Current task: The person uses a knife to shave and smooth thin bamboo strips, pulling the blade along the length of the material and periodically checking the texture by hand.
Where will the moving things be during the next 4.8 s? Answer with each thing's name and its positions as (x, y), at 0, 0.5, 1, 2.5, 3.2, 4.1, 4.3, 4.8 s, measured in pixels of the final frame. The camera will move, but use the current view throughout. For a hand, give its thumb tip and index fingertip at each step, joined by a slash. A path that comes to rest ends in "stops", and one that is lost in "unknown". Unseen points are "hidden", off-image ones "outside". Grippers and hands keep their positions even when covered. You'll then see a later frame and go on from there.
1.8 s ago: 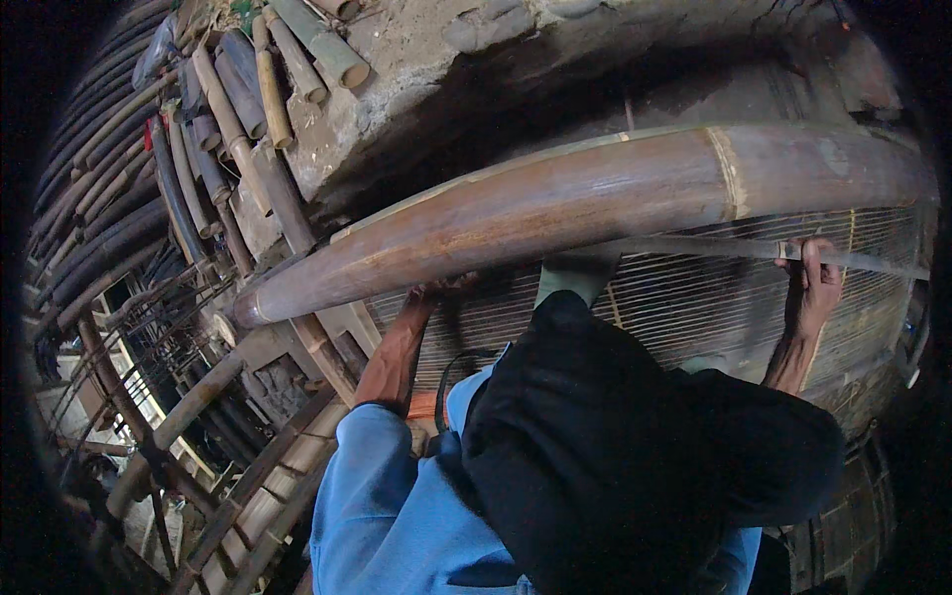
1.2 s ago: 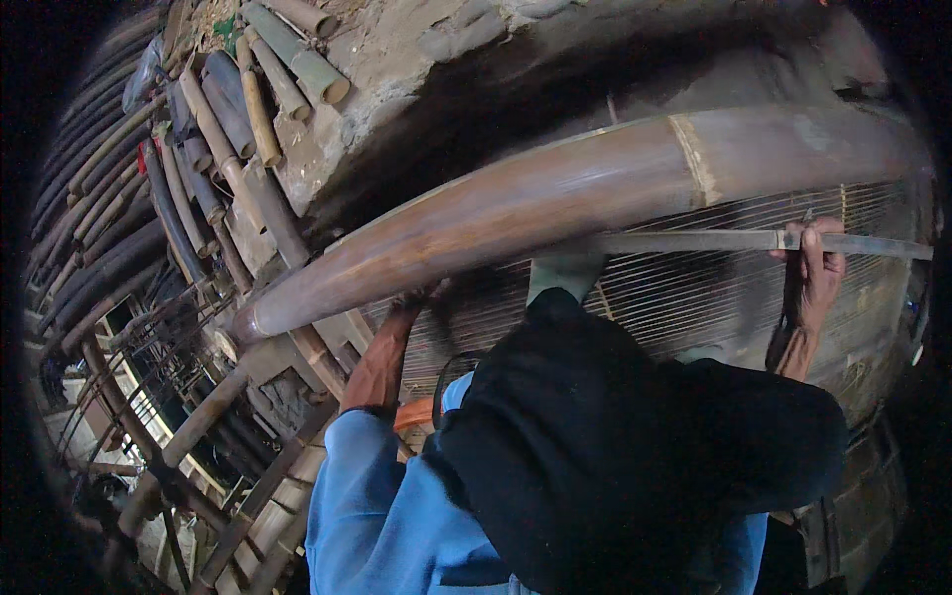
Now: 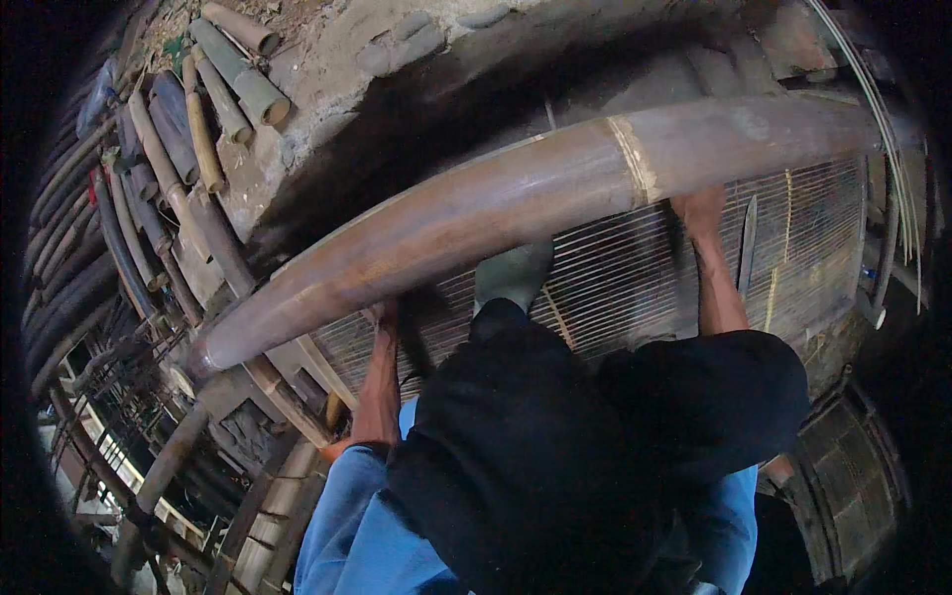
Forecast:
long thin bamboo strip: hidden hidden hidden hidden hidden (691, 200) (728, 225) (756, 259)
right hand: (669, 171)/(677, 163) (661, 165)/(674, 148) (673, 171)/(683, 148) (659, 164)/(671, 138) (648, 172)/(672, 148) (636, 224)/(667, 198) (653, 256)/(695, 241) (785, 281)/(811, 281)

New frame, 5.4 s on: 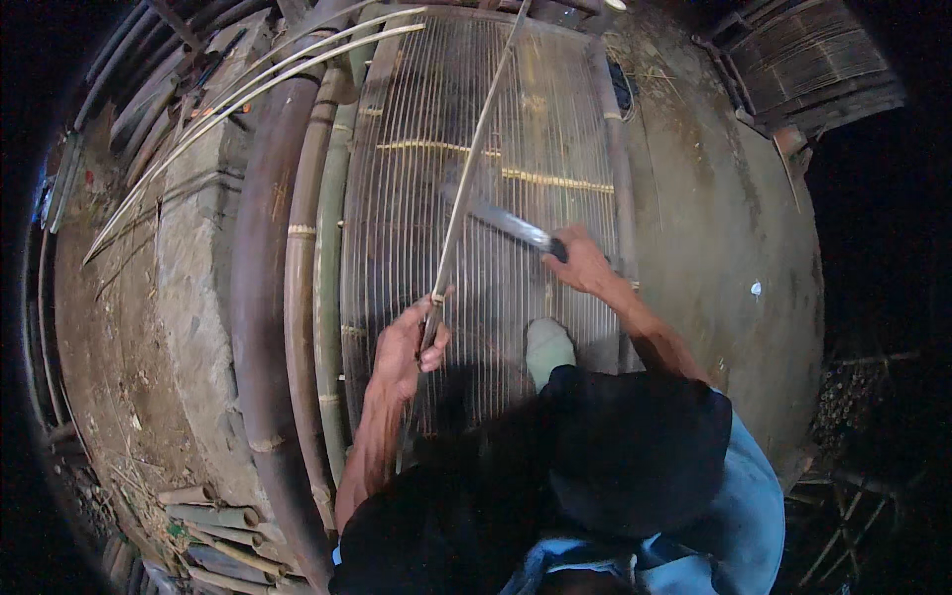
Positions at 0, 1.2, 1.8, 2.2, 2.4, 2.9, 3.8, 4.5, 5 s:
long thin bamboo strip: (467, 181) (361, 194) (403, 173) (455, 157) (465, 185) (464, 189) (461, 173) (457, 172) (445, 187)
large knife with black handle: (513, 226) (578, 238) (587, 250) (529, 159) (502, 157) (435, 235) (408, 303) (401, 280) (502, 112)
left hand: (421, 302)/(451, 296) (353, 291)/(345, 261) (389, 274)/(403, 293) (418, 268)/(450, 259) (424, 278)/(448, 269) (422, 294)/(444, 284) (425, 269)/(445, 255) (411, 285)/(436, 274) (384, 319)/(414, 309)
right hand: (549, 262)/(551, 236) (558, 173)/(563, 190) (575, 193)/(576, 198) (545, 200)/(558, 218) (524, 191)/(541, 214) (464, 256)/(497, 252) (454, 283)/(492, 272) (453, 290)/(491, 270) (521, 142)/(552, 167)

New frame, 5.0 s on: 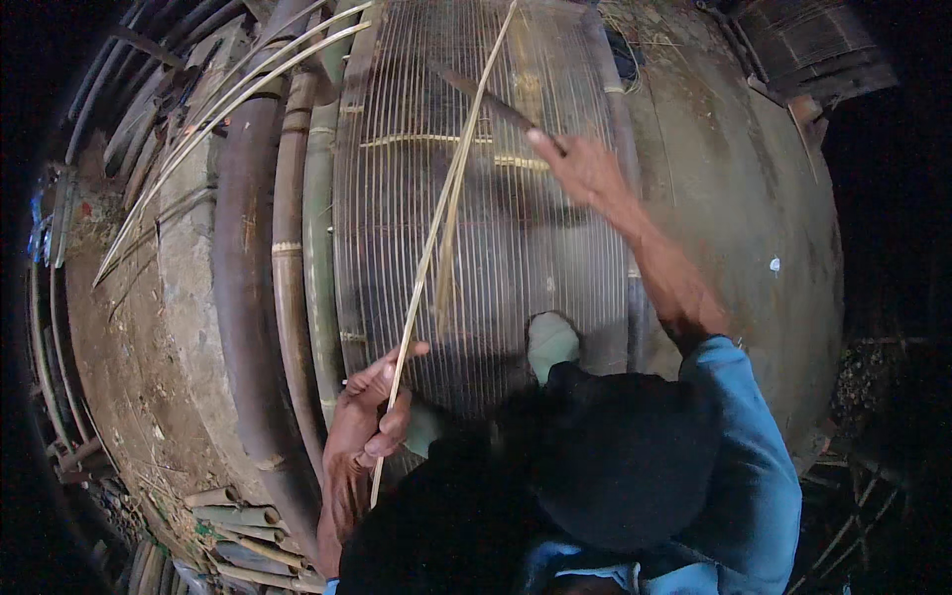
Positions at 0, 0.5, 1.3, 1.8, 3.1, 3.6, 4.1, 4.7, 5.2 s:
long thin bamboo strip: (442, 208) (446, 198) (453, 185) (459, 198) (453, 201) (453, 200) (456, 180) stops
large knife with black handle: (503, 109) (436, 180) (423, 246) hidden (507, 82) (455, 161) (398, 266) (427, 216) (517, 97)
left hand: (387, 360)/(417, 344) (404, 314)/(432, 306) (421, 293)/(445, 286) (407, 346)/(437, 340) (411, 359)/(434, 347) (422, 354)/(405, 313) (419, 361)/(409, 305) (413, 373)/(408, 322) (409, 391)/(400, 340)
right hand: (527, 143)/(563, 166) (472, 218)/(506, 224) (470, 251)/(505, 242) (518, 125)/(538, 141) (523, 114)/(538, 137) (513, 156)/(523, 174) (449, 277)/(487, 264) (464, 246)/(508, 230) (529, 120)/(544, 157)

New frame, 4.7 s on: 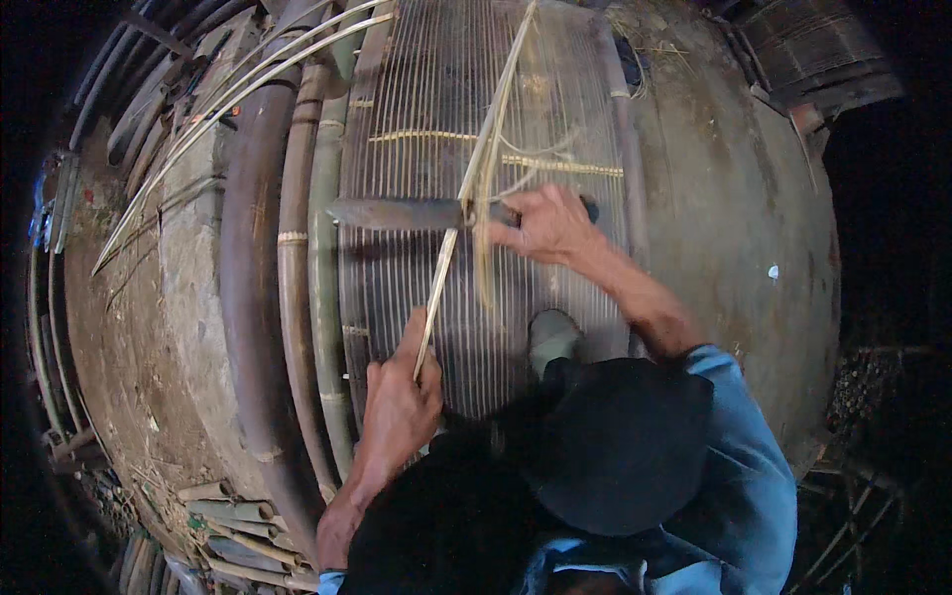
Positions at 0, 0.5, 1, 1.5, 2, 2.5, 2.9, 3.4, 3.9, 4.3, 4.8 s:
long thin bamboo strip: (470, 178) (470, 176) (460, 181) (472, 177) (460, 187) (448, 171) (458, 174) (468, 173) (450, 191) (455, 165) (483, 149)
large knife with black handle: (434, 214) (525, 101) (473, 162) (413, 242) (527, 100) (414, 239) (426, 238) (444, 169) (434, 165) (466, 120) (415, 269)
left hand: (417, 370)/(413, 319) (412, 387)/(404, 336) (414, 366)/(406, 313) (417, 378)/(415, 329) (397, 405)/(390, 359) (404, 377)/(396, 319) (423, 390)/(405, 327) (419, 400)/(405, 335) (413, 376)/(399, 337) (412, 357)/(396, 312) (425, 351)/(416, 305)
right hand: (470, 245)/(513, 231) (537, 124)/(549, 161) (476, 246)/(502, 243) (464, 255)/(506, 252) (532, 107)/(558, 140) (459, 267)/(487, 261) (474, 253)/(497, 252) (485, 199)/(518, 201) (506, 205)/(530, 185) (535, 186)/(549, 172) (495, 242)/(517, 233)

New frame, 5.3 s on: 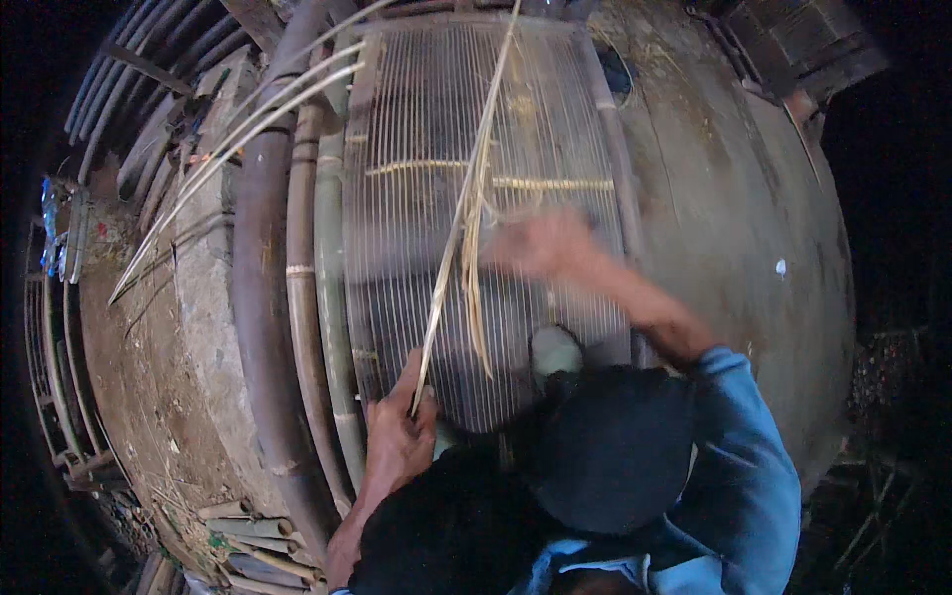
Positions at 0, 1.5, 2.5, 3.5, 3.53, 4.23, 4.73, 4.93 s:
long thin bamboo strip: (466, 196) (443, 207) (84, 225) hidden hidden hidden hidden hidden
left hand: (425, 388)/(416, 347) (406, 415)/(411, 382) (161, 468)/(70, 322) unknown
right hand: (500, 241)/(528, 221) (520, 130)/(558, 133) (576, 8)/outside unknown

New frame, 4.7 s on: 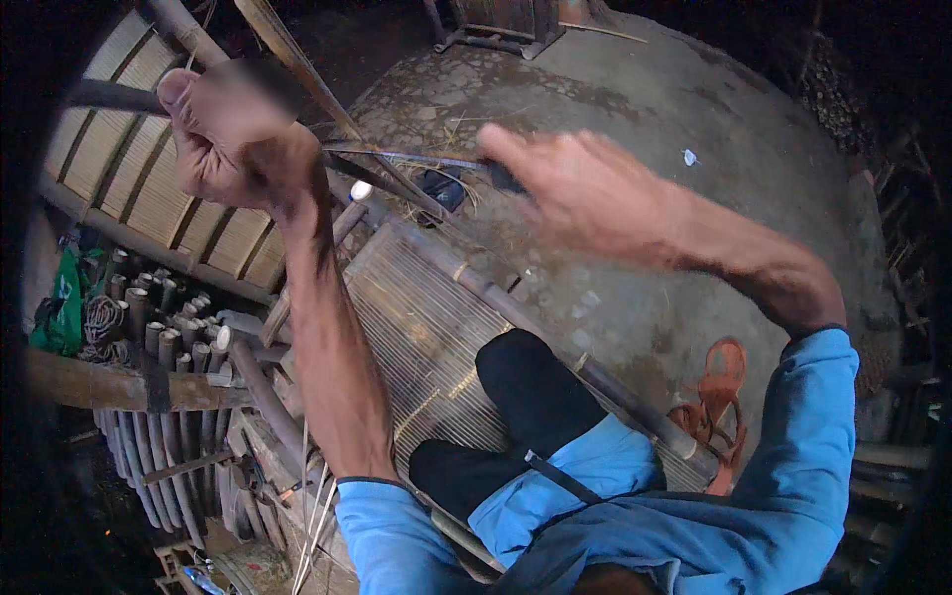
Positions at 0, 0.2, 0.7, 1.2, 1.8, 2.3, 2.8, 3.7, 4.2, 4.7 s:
long thin bamboo strip: (364, 171) (368, 166) (375, 168) (382, 162) (395, 162) (430, 189) (478, 194) (490, 160) (496, 142) (500, 263)
large knife with black handle: (431, 161) (432, 168) (459, 184) (472, 193) (499, 225) (510, 245) (510, 229) (574, 283) (564, 300) (535, 288)
left hand: (175, 80)/(232, 93) (182, 65)/(237, 72) (199, 55)/(244, 62) (232, 40)/(260, 47) (243, 82)/(256, 71) (328, 85)/(358, 110) (345, 106)/(364, 84) (465, 83)/(426, 78) (516, 189)/(495, 182) (489, 189)/(490, 209)
right hand: (520, 193)/(505, 157) (507, 208)/(492, 179) (513, 218)/(497, 192) (514, 226)/(520, 212) (531, 256)/(537, 243) (545, 274)/(545, 261) (539, 274)/(540, 260) (566, 297)/(575, 299) (559, 310)/(563, 310) (553, 309)/(554, 299)

